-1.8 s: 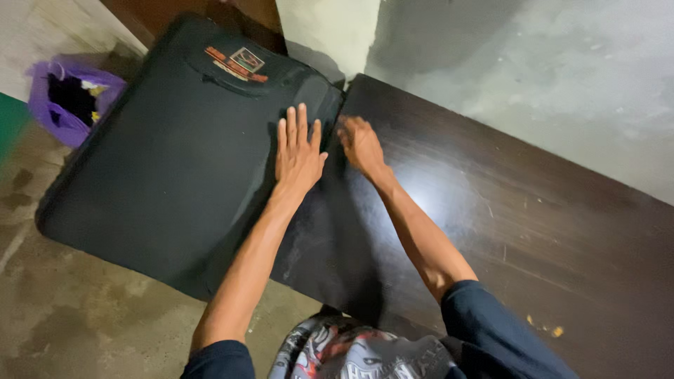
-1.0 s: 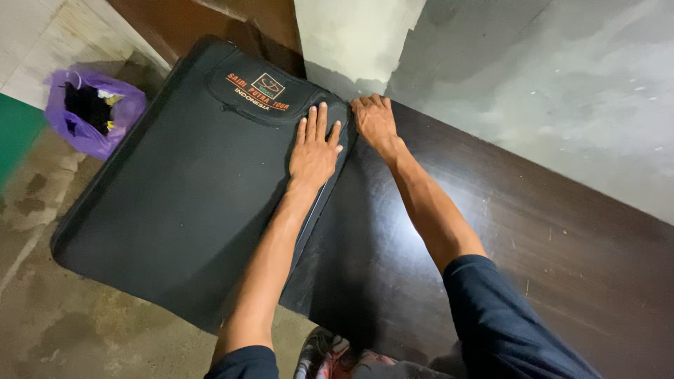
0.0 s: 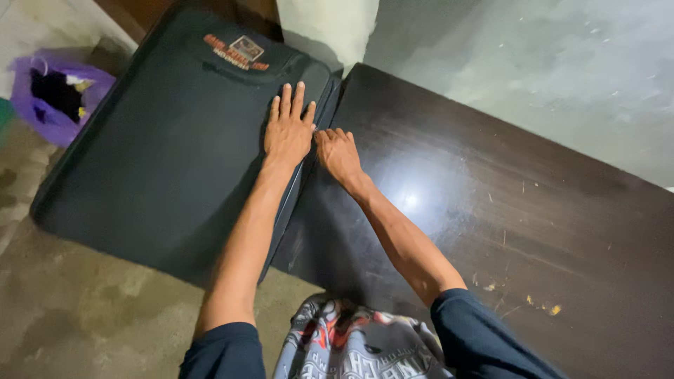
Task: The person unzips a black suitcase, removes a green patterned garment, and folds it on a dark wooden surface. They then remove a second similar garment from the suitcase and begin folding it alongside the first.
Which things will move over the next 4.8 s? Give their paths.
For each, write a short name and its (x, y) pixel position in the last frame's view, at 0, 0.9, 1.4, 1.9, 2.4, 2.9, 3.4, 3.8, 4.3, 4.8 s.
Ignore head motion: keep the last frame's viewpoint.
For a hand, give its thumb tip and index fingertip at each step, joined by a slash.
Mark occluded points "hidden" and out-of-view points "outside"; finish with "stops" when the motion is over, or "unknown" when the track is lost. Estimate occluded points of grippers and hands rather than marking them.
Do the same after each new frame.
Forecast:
left hand: (313, 127)/(312, 102) (291, 181)/(301, 158) (296, 187)/(301, 160) (287, 191)/(291, 164) (276, 239)/(279, 234) (246, 299)/(248, 282) (272, 288)/(257, 268) (246, 282)/(241, 272) (193, 303)/(161, 288) (167, 295)/(164, 291)
right hand: (320, 142)/(320, 140) (290, 230)/(292, 228) (276, 257)/(279, 256) (245, 313)/(251, 308) (239, 329)/(245, 324) (232, 330)/(247, 328) (226, 330)/(236, 331) (205, 320)/(215, 309) (243, 232)/(257, 234) (231, 240)/(243, 237)

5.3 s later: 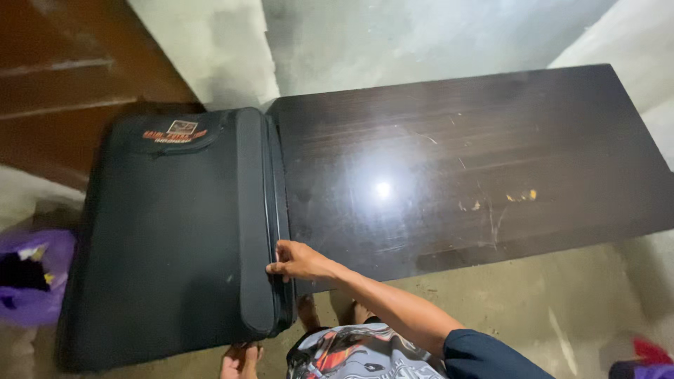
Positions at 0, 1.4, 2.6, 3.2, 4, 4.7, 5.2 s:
black suitcase: (177, 237) (166, 223) (201, 226) (181, 235) stops
green patterned garment: hidden (212, 199) (212, 199) (214, 201) (207, 199) (187, 221) (202, 204)
left hand: (249, 340)/(243, 337) (88, 359)/(73, 359) (53, 347)/(48, 349) (169, 247)/(153, 240) (195, 267)/(182, 264) (41, 317)/(53, 303) (133, 248)/(138, 243)
right hand: (269, 268)/(281, 263) (45, 253)/(81, 241) (193, 238)/(191, 210) (183, 229)/(150, 222) (178, 212)/(160, 207) (240, 206)/(241, 177) (159, 301)/(168, 253)

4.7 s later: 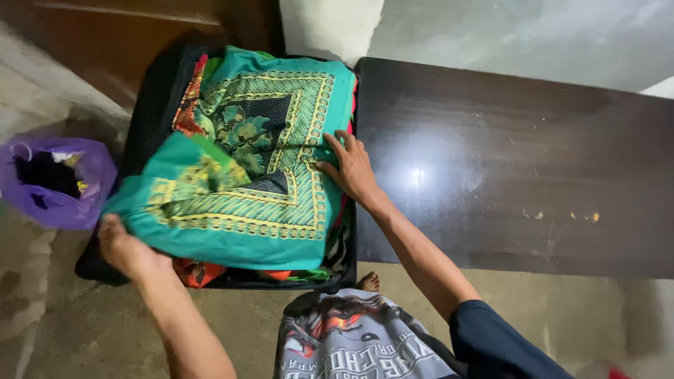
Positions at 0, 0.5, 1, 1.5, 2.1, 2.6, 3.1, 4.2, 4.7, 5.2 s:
green patterned garment: (253, 163) (283, 151) (280, 155) (306, 144) (339, 139) (394, 135) (458, 176) (489, 211) (517, 183) (515, 190)
green patterned garment: hidden hidden hidden (239, 202) (174, 205) (161, 180) (200, 146) stops
left hand: (108, 217)/(118, 207) (218, 176)/(218, 172) (232, 198)/(207, 178) (174, 215)/(151, 201) (293, 199)/(257, 168) (301, 166)/(283, 138) (405, 193)/(409, 184) (389, 205)/(386, 193) (416, 159)/(409, 142) (409, 152)/(395, 146)
right hand: (318, 165)/(327, 136) (235, 235)/(250, 191) (284, 165)/(279, 167) (370, 111)/(365, 114) (505, 89)/(494, 91) (625, 160)/(622, 159) outside (613, 171)/(619, 166) (629, 155)/(653, 144) (571, 196)/(586, 182)

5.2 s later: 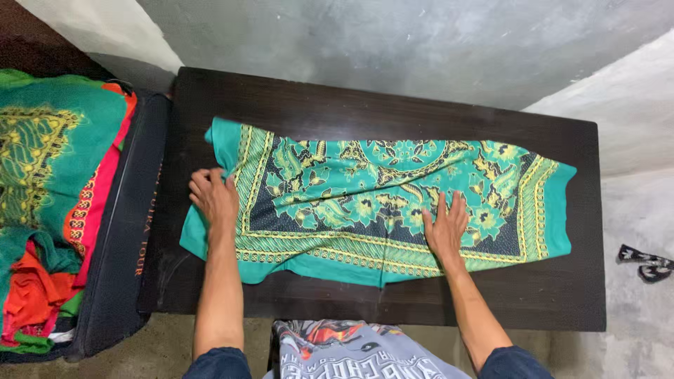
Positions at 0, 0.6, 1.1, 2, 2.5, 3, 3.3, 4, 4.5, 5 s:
green patterned garment: (374, 202) (369, 228) (362, 228) (354, 215) (351, 217) (350, 188) (344, 188) (346, 187) (346, 188) (337, 189)
left hand: (234, 178)/(217, 172) (225, 159)/(209, 144) (236, 167)/(230, 159) (196, 110)/(197, 105) (185, 107)/(184, 108) (172, 100)/(160, 100) (212, 129)/(203, 115) (266, 208)/(240, 190) stops
right hand: (424, 209)/(442, 192) (428, 172)/(433, 155) (412, 161)/(416, 151) (444, 186)/(443, 170) (512, 183)/(514, 164) (529, 118)/(562, 103) (469, 172)/(479, 161) (440, 285)/(447, 269) (502, 227)/(508, 230) (491, 211)/(506, 220)

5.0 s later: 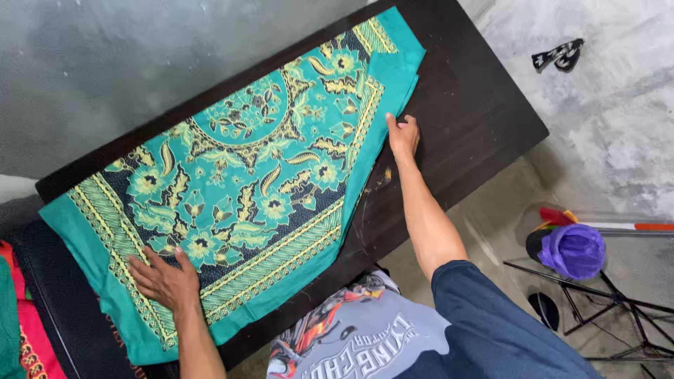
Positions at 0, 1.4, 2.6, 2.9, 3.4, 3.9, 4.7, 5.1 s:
green patterned garment: (242, 184) (277, 186) (295, 187) (296, 184) (265, 198) stops
left hand: (179, 247)/(143, 246) (170, 251)/(134, 250) (157, 326)/(132, 336) (142, 349)/(142, 353) (149, 291)/(124, 287) (134, 274)/(96, 270) (134, 268)/(96, 266) (178, 205)/(133, 201)
right hand: (388, 116)/(407, 115) (425, 151)/(442, 135) (330, 160)/(341, 132) (326, 158)/(338, 131) (298, 163)/(310, 136) (252, 177)/(261, 146) (399, 167)/(416, 148) (354, 131)/(367, 109)

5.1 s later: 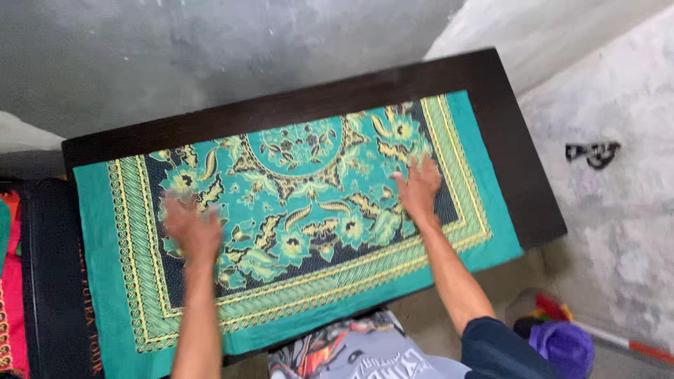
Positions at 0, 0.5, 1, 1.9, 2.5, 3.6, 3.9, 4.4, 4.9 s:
green patterned garment: (300, 223) (300, 223) (300, 223) (300, 223) (302, 227) (364, 204) (369, 207) (329, 217) (330, 217)
left hand: (215, 209)/(174, 196) (319, 145)/(295, 121) (255, 153)/(221, 133) (141, 294)/(92, 301) (103, 304)/(87, 307) (277, 281)/(262, 263) (298, 301)/(270, 269) (219, 289)/(203, 287) (280, 302)/(266, 299)
right hand: (396, 175)/(414, 157) (353, 137)/(359, 111) (420, 111)/(431, 90) (289, 197)/(295, 173) (251, 213)/(255, 182) (255, 155)/(253, 156) (265, 160)/(270, 154) (232, 173)/(229, 172) (248, 144)/(247, 138)

